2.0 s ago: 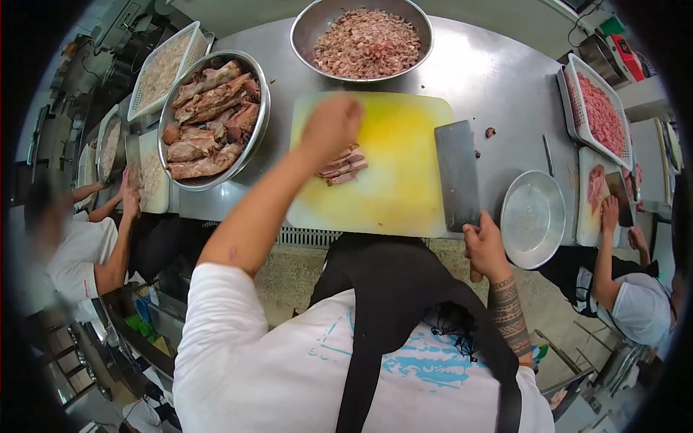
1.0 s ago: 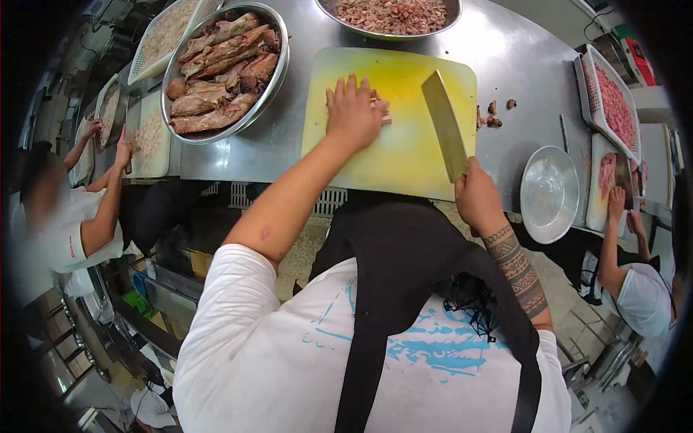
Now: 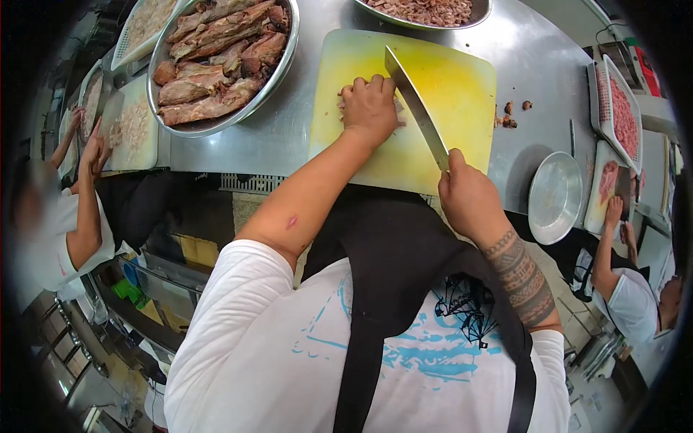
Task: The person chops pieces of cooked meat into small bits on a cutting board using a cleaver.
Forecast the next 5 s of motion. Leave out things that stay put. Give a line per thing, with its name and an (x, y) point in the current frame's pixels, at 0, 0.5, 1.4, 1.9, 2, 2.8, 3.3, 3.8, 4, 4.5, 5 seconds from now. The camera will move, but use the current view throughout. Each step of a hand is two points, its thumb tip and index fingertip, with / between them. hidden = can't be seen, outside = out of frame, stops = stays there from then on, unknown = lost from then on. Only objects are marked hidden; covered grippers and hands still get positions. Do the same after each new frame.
steel cleaver: (417, 108) (393, 78) (399, 87) (414, 96) (421, 93) (417, 82) (396, 63) (396, 55) (387, 54) (394, 64) (381, 49)
bunch of sliced cooked meat: (371, 106) (374, 101) (385, 101) (383, 109) (384, 103) (398, 86) (397, 85) (400, 83) stops
left hand: (388, 100)/(387, 90) (389, 100)/(385, 89) (389, 100)/(382, 89) (397, 122)/(382, 82) (401, 120)/(387, 77) (385, 79)/(386, 68) (385, 82)/(385, 70) (385, 79)/(383, 66) (384, 77)/(382, 66) (376, 79)/(378, 70) (376, 80)/(376, 71)
right hand: (445, 176)/(453, 168) (416, 146)/(422, 141) (422, 154)/(425, 142) (431, 161)/(438, 154) (437, 157)/(446, 152) (445, 146)/(452, 139) (425, 129)/(427, 121) (425, 118)/(427, 112) (413, 113)/(417, 106) (423, 127)/(425, 119) (412, 111)/(415, 101)

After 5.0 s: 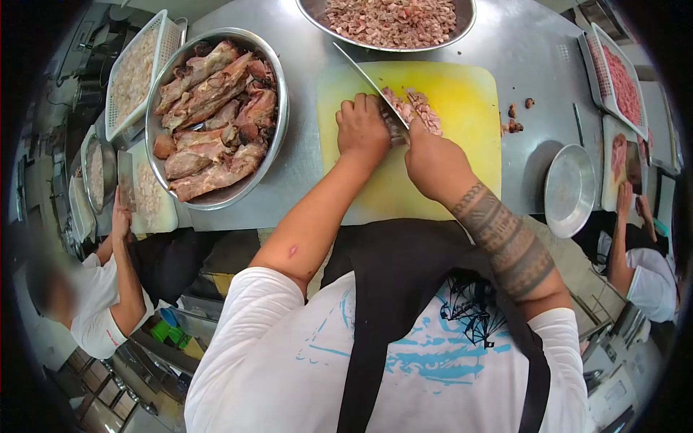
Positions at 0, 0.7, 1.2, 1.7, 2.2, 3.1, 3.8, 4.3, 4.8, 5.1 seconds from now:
steel cleaver: (375, 89) (382, 98) (377, 102) (406, 110) (400, 129) (352, 91) (379, 114) (362, 105) (365, 110) (377, 114)
left hand: (376, 117)/(374, 106) (378, 116)/(370, 106) (380, 113)/(360, 92) (402, 136)/(366, 100) (370, 117)/(359, 107) (375, 124)/(369, 111) (367, 131)/(364, 119) (373, 134)/(368, 121) (370, 133)/(367, 122) (362, 133)/(361, 122)
right hand: (419, 149)/(420, 137) (418, 163)/(423, 150) (407, 166)/(416, 156) (439, 172)/(446, 155) (440, 181)/(445, 172) (399, 140)/(404, 132) (419, 167)/(426, 159) (404, 148)/(408, 137) (403, 167)/(408, 157) (413, 166)/(420, 156)

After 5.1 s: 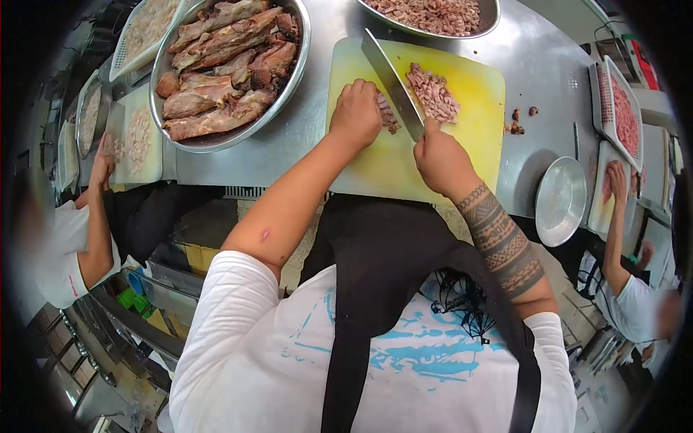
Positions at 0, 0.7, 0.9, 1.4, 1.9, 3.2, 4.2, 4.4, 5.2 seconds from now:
steel cleaver: (393, 84) (378, 77) (384, 83) (374, 75) (370, 74) (364, 71) (361, 76) (362, 79) (357, 89)
left hand: (372, 103)/(373, 93) (376, 108)/(377, 96) (374, 102)/(375, 93) (373, 100)/(372, 92) (370, 107)/(372, 97) (364, 115)/(366, 110) (358, 115)/(361, 110) (356, 116)/(359, 115) (354, 118)/(354, 119)
right hand: (419, 139)/(427, 133) (403, 141)/(411, 136) (412, 140)/(420, 134) (393, 136)/(403, 129) (395, 137)/(402, 133) (388, 130)/(397, 133) (380, 133)/(390, 134) (379, 135)/(388, 133) (377, 142)/(387, 141)

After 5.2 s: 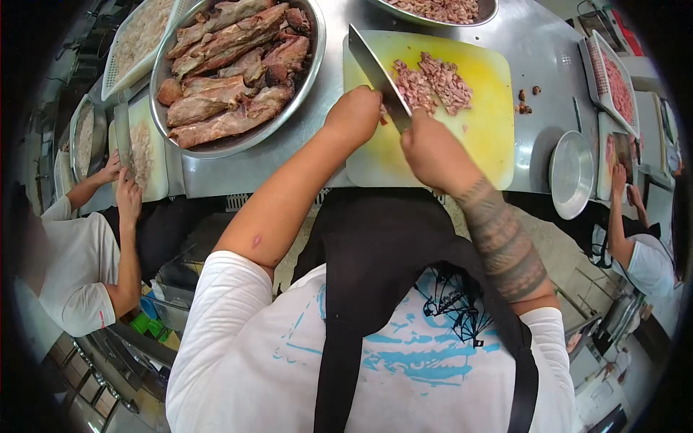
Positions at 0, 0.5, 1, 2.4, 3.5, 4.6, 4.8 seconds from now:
steel cleaver: (379, 78) (378, 77) (377, 89) (504, 120) (454, 99) (516, 142) (511, 108)
bunch of sliced cooked meat: (430, 86) (430, 87) (428, 89) (430, 88) (444, 97) outside outside
left hand: (374, 109)/(374, 111) (373, 111)/(369, 112) (375, 120)/(370, 117) (403, 123)/(386, 76) (476, 133)/(463, 88) (393, 31)/(372, 14) (435, 69)/(422, 41)
right hand: (406, 129)/(414, 128) (405, 132)/(413, 129) (406, 143)/(415, 142) (511, 170)/(508, 162) (459, 154)/(456, 146) (520, 183)/(517, 179) (514, 150)/(512, 147)

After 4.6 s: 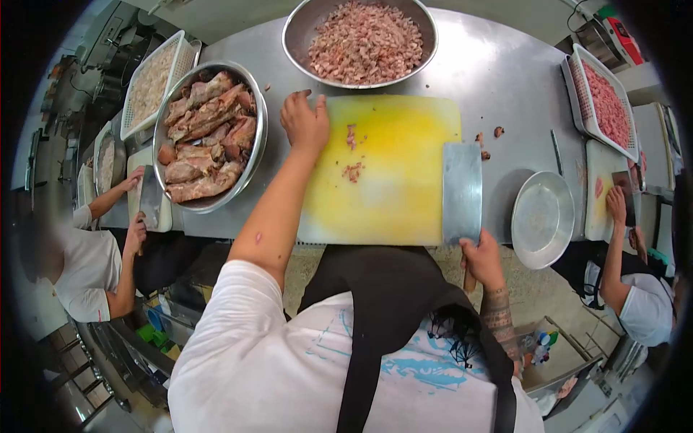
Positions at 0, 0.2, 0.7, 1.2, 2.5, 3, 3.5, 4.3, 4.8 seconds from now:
steel cleaver: (462, 194) (454, 159) (337, 179) (418, 138) (417, 166) (413, 165) (417, 165) (431, 174) (421, 178)
long piece of cooked meat: (206, 185) (206, 185) (206, 185) (206, 185) (217, 181) (192, 184) (166, 156) (369, 185) (371, 207)
left hand: (329, 99)/(312, 84) (373, 130)/(363, 102) (352, 182)/(318, 157) (363, 17)/outside (195, 198)/(192, 184) (157, 205)/(154, 192) (130, 177)/(121, 166) (367, 188)/(350, 163) (384, 176)/(377, 153)
right hand: (463, 238)/(464, 232) (455, 204)/(457, 200) (363, 223)/(369, 214) (447, 204)/(451, 189) (436, 219)/(443, 206) (434, 219)/(441, 207) (436, 219)/(443, 208) (444, 229)/(451, 216) (444, 240)/(447, 232)

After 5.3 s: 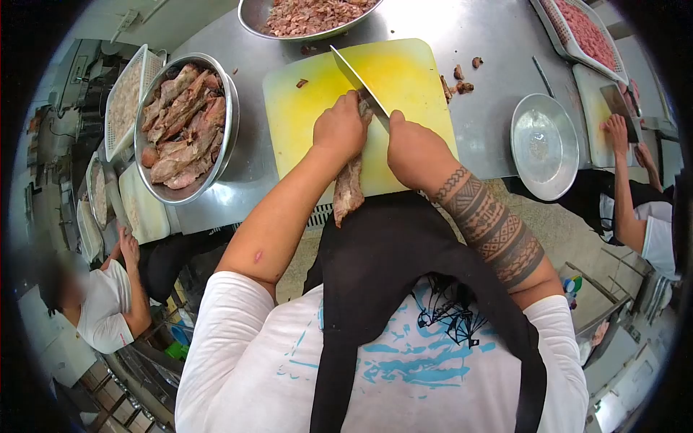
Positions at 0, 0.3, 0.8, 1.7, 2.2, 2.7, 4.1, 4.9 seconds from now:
steel cleaver: (362, 87) (371, 105) (329, 112) (398, 59) (369, 120) (376, 127) (325, 97) (329, 104)
long piece of cooked meat: (352, 162) (350, 158) (280, 148) (345, 110) (295, 120) (342, 125) (343, 120) (345, 120)
left hand: (367, 117)/(354, 99) (362, 117)/(348, 98) (283, 122)/(266, 93) (318, 132)/(310, 132) (303, 129)/(287, 117) (342, 130)/(328, 103) (341, 126)/(327, 103) (340, 123)/(327, 103)
right hand: (400, 141)/(401, 132) (404, 168)/(407, 156) (365, 149)/(367, 137) (417, 153)/(423, 137) (412, 169)/(415, 160) (416, 188)/(419, 170) (362, 147)/(370, 139) (367, 160)/(378, 153)

